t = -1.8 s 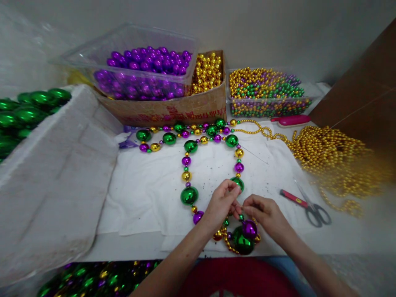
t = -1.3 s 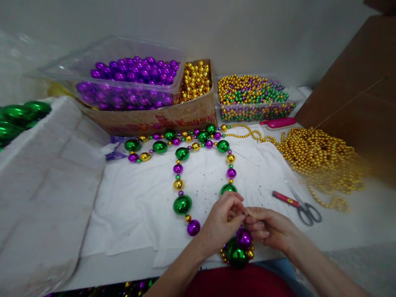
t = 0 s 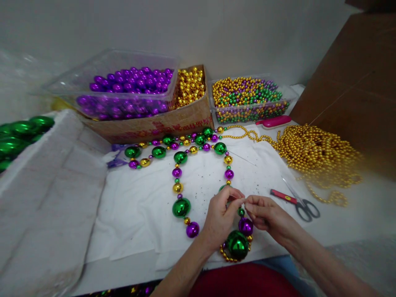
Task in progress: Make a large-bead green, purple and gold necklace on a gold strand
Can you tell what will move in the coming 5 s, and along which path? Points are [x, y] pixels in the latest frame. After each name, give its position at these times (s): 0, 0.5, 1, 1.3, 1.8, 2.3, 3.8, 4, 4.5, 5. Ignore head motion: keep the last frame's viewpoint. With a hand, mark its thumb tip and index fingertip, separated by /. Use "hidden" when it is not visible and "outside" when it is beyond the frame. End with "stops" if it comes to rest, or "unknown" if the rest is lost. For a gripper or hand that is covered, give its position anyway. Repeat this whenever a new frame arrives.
green, purple and gold large-bead necklace: [237, 243] [237, 244] [234, 243] [233, 242] [233, 242] [233, 239] stops
left hand: [242, 198]/[242, 202] [240, 205]/[240, 212] [234, 203]/[232, 208] [236, 202]/[233, 206] [232, 201]/[230, 206] [229, 200]/[227, 205] [228, 200]/[224, 205] [229, 202]/[225, 209] [227, 204]/[224, 209] [225, 204]/[223, 210]
right hand: [244, 206]/[249, 212] [238, 206]/[244, 213] [238, 204]/[238, 206] [237, 211]/[236, 217] [232, 209]/[234, 209] [228, 206]/[232, 208] [233, 202]/[235, 204] [234, 196]/[236, 201] [231, 219]/[226, 223] [230, 206]/[229, 211]

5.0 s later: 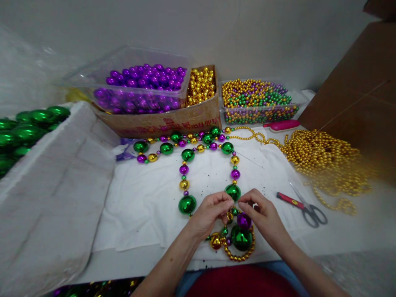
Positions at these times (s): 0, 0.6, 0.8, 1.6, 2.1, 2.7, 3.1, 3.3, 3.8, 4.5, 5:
green, purple and gold large-bead necklace: [241, 237] [238, 234] [238, 234] [239, 234] [239, 234] [240, 240] [240, 244] [243, 248] [245, 253] [247, 243] [248, 241]
left hand: [235, 202]/[232, 208] [233, 197]/[232, 200] [232, 194]/[232, 196] [225, 196]/[225, 199] [222, 206]/[221, 214] [221, 208]/[220, 217] [222, 210]/[218, 222] [228, 216]/[223, 226] [236, 218]/[230, 226] [251, 208]/[253, 209] [243, 199]/[243, 204]
right hand: [239, 205]/[237, 210] [234, 204]/[235, 204] [233, 202]/[234, 199] [242, 198]/[243, 200] [264, 207]/[265, 209] [269, 221]/[271, 228] [265, 206]/[270, 219] [265, 211]/[272, 224] [272, 212]/[282, 227] [244, 191]/[245, 200] [247, 207]/[249, 212]

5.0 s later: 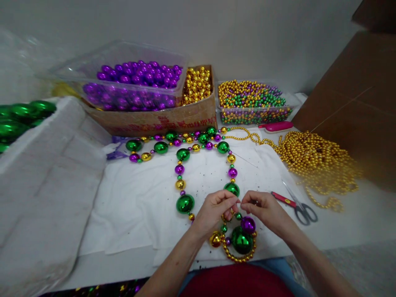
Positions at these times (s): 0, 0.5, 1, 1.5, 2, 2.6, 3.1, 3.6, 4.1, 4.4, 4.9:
green, purple and gold large-bead necklace: [242, 240] [241, 239] [240, 237] [239, 238] [239, 237] [239, 236] [240, 243] [239, 239] [235, 230] [237, 229] [237, 232]
left hand: [238, 199]/[238, 203] [235, 199]/[235, 202] [231, 203]/[233, 202] [225, 201]/[231, 197] [224, 204]/[228, 205] [231, 208]/[228, 217] [237, 211]/[233, 219] [242, 212]/[240, 215] [234, 193]/[237, 186] [243, 206]/[245, 204] [243, 207]/[242, 212]
right hand: [241, 206]/[244, 211] [240, 202]/[238, 207] [232, 205]/[230, 204] [234, 198]/[232, 196] [243, 197]/[244, 200] [260, 195]/[268, 206] [267, 200]/[276, 212] [249, 195]/[251, 200] [234, 201]/[236, 206] [241, 195]/[240, 199] [268, 192]/[265, 192]

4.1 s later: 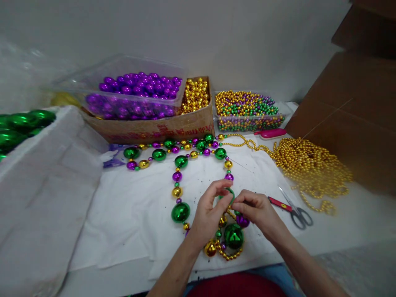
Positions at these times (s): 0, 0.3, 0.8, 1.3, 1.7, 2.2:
green, purple and gold large-bead necklace: [233, 236] [235, 235] [235, 238] [232, 243] [231, 243] [232, 248]
black-handled scissors: [295, 210] [295, 210] [295, 210] [297, 208] [293, 255] [273, 248]
left hand: [231, 198]/[234, 192] [241, 212]/[242, 210] [241, 212]/[239, 218] [239, 207]/[237, 213] [239, 207]/[236, 214] [240, 210]/[236, 217]
right hand: [231, 206]/[234, 211] [238, 201]/[238, 205] [265, 196]/[261, 197] [301, 215]/[299, 202] [301, 276]/[284, 248] [281, 276]/[263, 248]

